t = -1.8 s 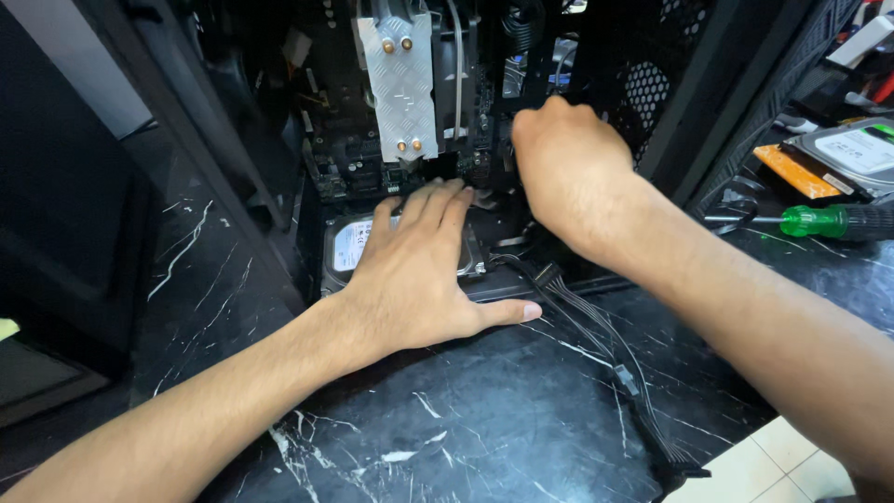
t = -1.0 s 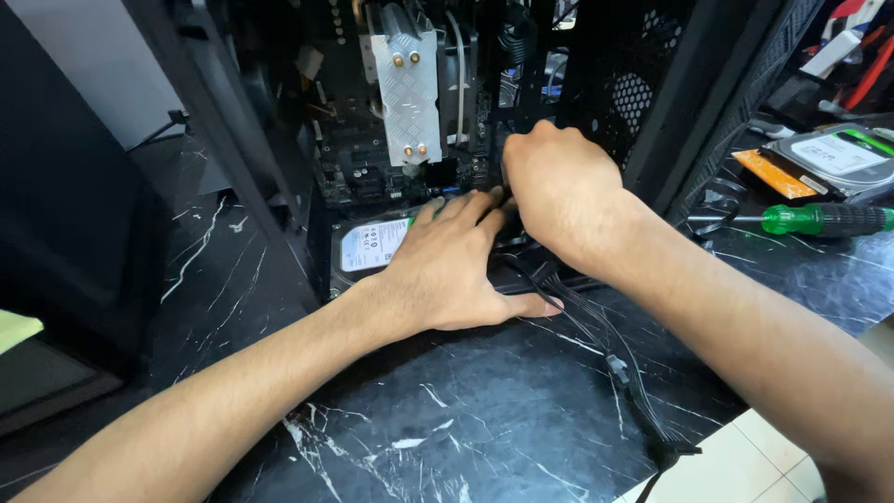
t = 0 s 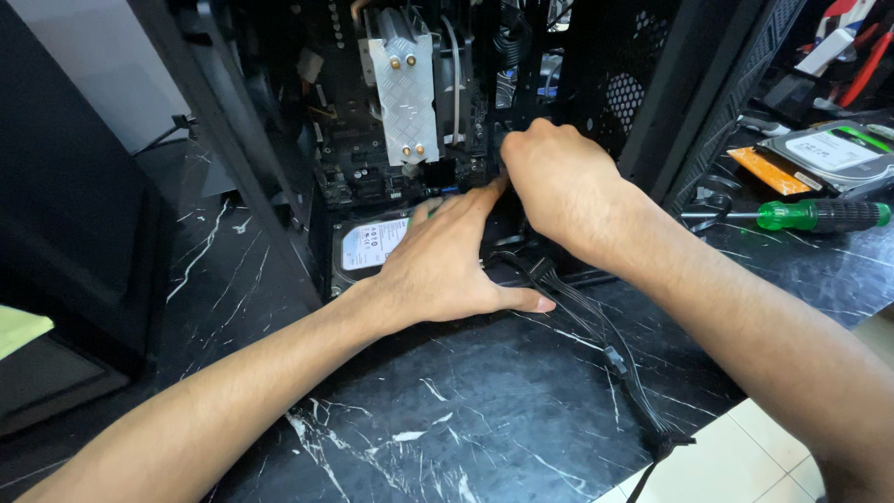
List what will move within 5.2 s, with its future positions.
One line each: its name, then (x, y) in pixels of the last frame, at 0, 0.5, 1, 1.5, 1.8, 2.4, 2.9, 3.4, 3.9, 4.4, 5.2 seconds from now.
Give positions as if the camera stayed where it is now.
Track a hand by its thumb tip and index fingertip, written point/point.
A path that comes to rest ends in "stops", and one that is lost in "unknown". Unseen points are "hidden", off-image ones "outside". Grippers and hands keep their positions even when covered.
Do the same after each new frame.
short black drive cable: (508, 193) (504, 186) (512, 205) (506, 177) (506, 181) (489, 197) (482, 194) (484, 203) (487, 202) (494, 208) hidden
left hand: (548, 310)/(515, 176) (548, 313)/(490, 181) (532, 313)/(501, 235) (532, 286)/(489, 199) (531, 282)/(456, 172) (524, 282)/(465, 193) (525, 278)/(458, 198) (523, 279)/(463, 211) (521, 270)/(466, 209) (529, 273)/(469, 211) (516, 267)/(462, 213)
right hand: (546, 179)/(526, 173) (554, 179)/(531, 167) (542, 184)/(534, 198) (519, 174)/(514, 151) (513, 179)/(530, 167) (502, 203)/(514, 184) (493, 205)/(498, 170) (498, 218)/(497, 198) (490, 209)/(498, 190) (500, 216)/(497, 206) (477, 193)/(479, 200)

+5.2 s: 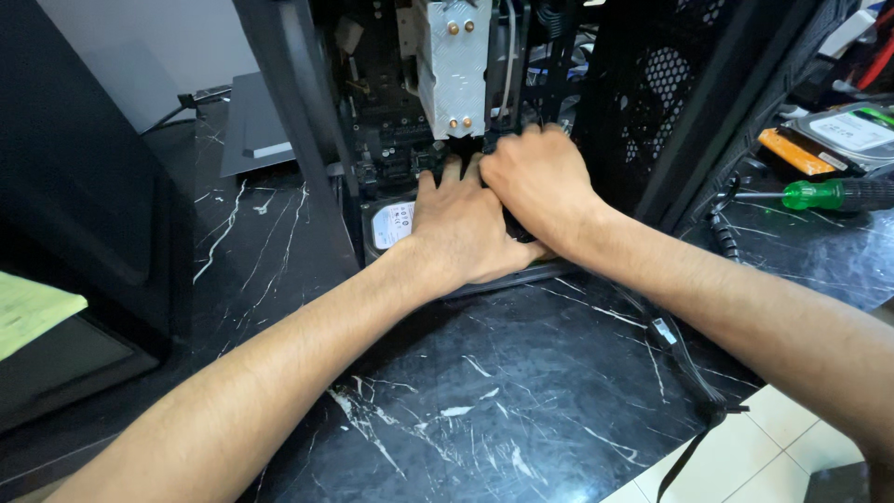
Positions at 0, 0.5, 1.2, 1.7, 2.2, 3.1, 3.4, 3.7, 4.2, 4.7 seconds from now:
short black drive cable: hidden hidden hidden (529, 180) (534, 155) (524, 171) stops
left hand: (553, 244)/(492, 192) (551, 245)/(494, 192) (565, 249)/(498, 189) (565, 242)/(498, 178) (563, 244)/(513, 172) (563, 244)/(502, 184) (561, 245)/(501, 184) (563, 246)/(503, 185) (561, 243)/(488, 178) (559, 244)/(485, 178)
right hand: (506, 171)/(508, 178) (503, 182)/(516, 175) (510, 205)/(522, 184) (533, 191)/(537, 165) (550, 169)/(551, 163) (534, 175)/(536, 170) (528, 175)/(532, 171) (532, 171)/(537, 166) (535, 179)/(541, 171) (536, 174)/(545, 162)

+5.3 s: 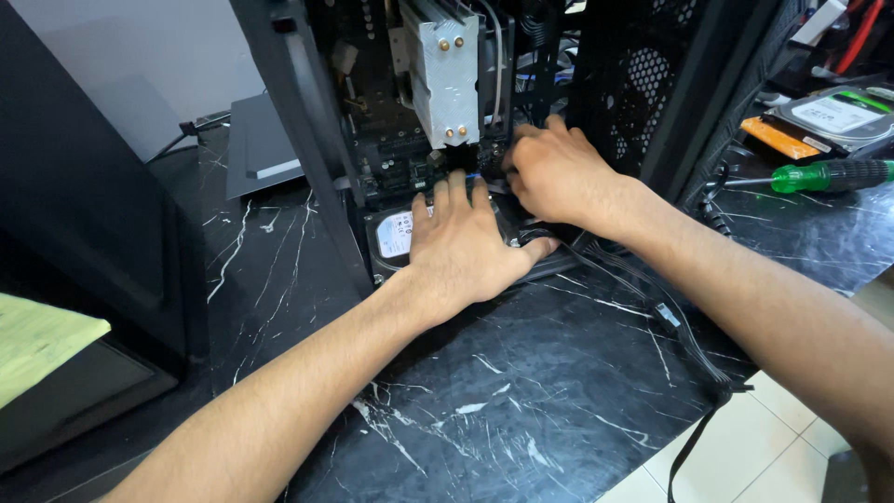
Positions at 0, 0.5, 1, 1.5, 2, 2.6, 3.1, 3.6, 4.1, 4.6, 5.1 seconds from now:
long black power cable with several connectors: (669, 319) (669, 319) (669, 319) (669, 319) (669, 319) (669, 319) (669, 319) (672, 328) (784, 306) (748, 327) (746, 358)
black cable with a grey connector: hidden hidden hidden hidden hidden hidden hidden hidden hidden (591, 259) (561, 302)
left hand: (556, 240)/(475, 183) (555, 239)/(475, 182) (550, 240)/(475, 185) (538, 240)/(493, 191) (527, 236)/(529, 173) (546, 241)/(558, 206) (605, 287)/(638, 241) (597, 243)/(629, 191) (578, 265)/(564, 258) (564, 257)/(561, 255) (512, 247)/(563, 257)
right hand: (516, 185)/(521, 179) (514, 194)/(519, 186) (518, 200)/(512, 192) (530, 190)/(504, 183) (619, 171)/(566, 160) (577, 179)/(551, 182) (767, 354)/(716, 330) (799, 446)/(755, 342) outside/(844, 331) (800, 380)/(769, 340) (728, 285)/(710, 254)

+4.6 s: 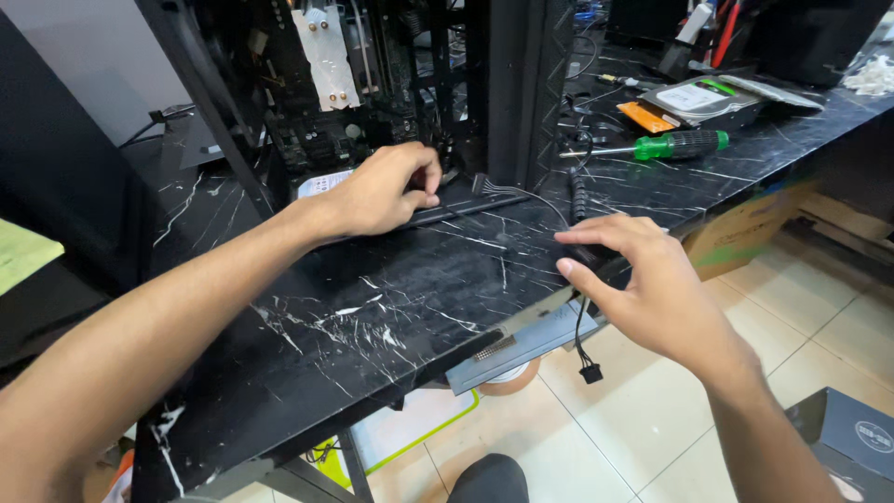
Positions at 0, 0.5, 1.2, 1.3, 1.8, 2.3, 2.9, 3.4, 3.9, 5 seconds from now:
long black power cable with several connectors: (578, 254) (573, 286) stops
black cable with a grey connector: (416, 182) (399, 219) (383, 140) (392, 144) (456, 217) (469, 223) stops
left hand: (434, 200)/(425, 195) (386, 189)/(425, 196) (397, 165)/(406, 160) (396, 165)/(406, 159) (393, 180)/(411, 175) (407, 194)/(416, 172) (406, 195)/(411, 184) stops
right hand: (563, 266)/(553, 244) (511, 198)/(508, 180) (459, 169)/(457, 171) (457, 171)/(455, 170) (440, 152)/(442, 156) (460, 136)/(452, 154) (449, 124)/(461, 122) (458, 115)/(455, 133) (432, 132)/(463, 110) (416, 110)/(417, 100)

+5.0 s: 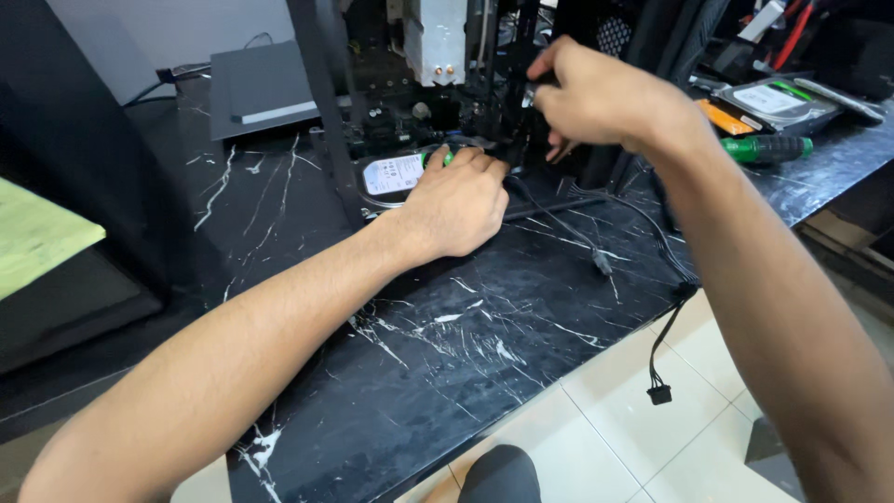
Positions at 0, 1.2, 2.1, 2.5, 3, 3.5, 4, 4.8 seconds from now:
orange packet with a white 8: (722, 117) (722, 117) (722, 117) (722, 117) (722, 117) (722, 117) (722, 117) (704, 134)
short black drive cable: (527, 123) (513, 128) (500, 134) (504, 137) (535, 130) hidden hidden hidden
left hand: (503, 191)/(497, 180) (500, 140)/(521, 108) (507, 139)/(489, 118) (510, 141)/(507, 140) (541, 110)/(532, 104) (747, 213)/(716, 211) (807, 124)/(808, 95) (780, 134)/(763, 92)
right hand: (546, 93)/(533, 81) (522, 124)/(508, 97) (511, 157)/(503, 152) (511, 161)/(508, 159) (584, 152)/(578, 134) (829, 165)/(837, 139) outside (841, 138)/(793, 79)

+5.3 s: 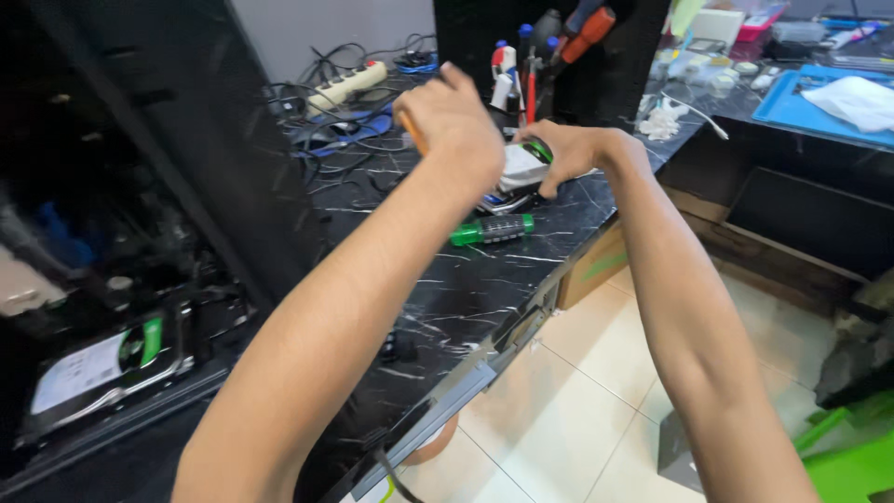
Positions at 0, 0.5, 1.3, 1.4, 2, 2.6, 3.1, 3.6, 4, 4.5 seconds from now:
orange packet with a white 8: (413, 131) (510, 257) (114, 363) (112, 370) (91, 358) (82, 362) (67, 363) (75, 366) (32, 390) outside
left hand: (492, 151)/(442, 68) (440, 347)/(455, 248) (20, 447)/(70, 349) (37, 421)/(59, 338) (97, 394)/(104, 360) (97, 394)/(98, 358) (153, 372)/(83, 357) (132, 377)/(67, 350) (116, 393)/(100, 352) (263, 396)/(261, 352)
right hand: (548, 196)/(513, 143) (528, 152)/(498, 122) (114, 394)/(128, 384) (124, 380)/(140, 369) (106, 356)/(113, 354) (119, 353)/(119, 349) (118, 357)/(118, 350) (105, 315)/(67, 334) (75, 334)/(50, 340) (252, 350)/(243, 339)

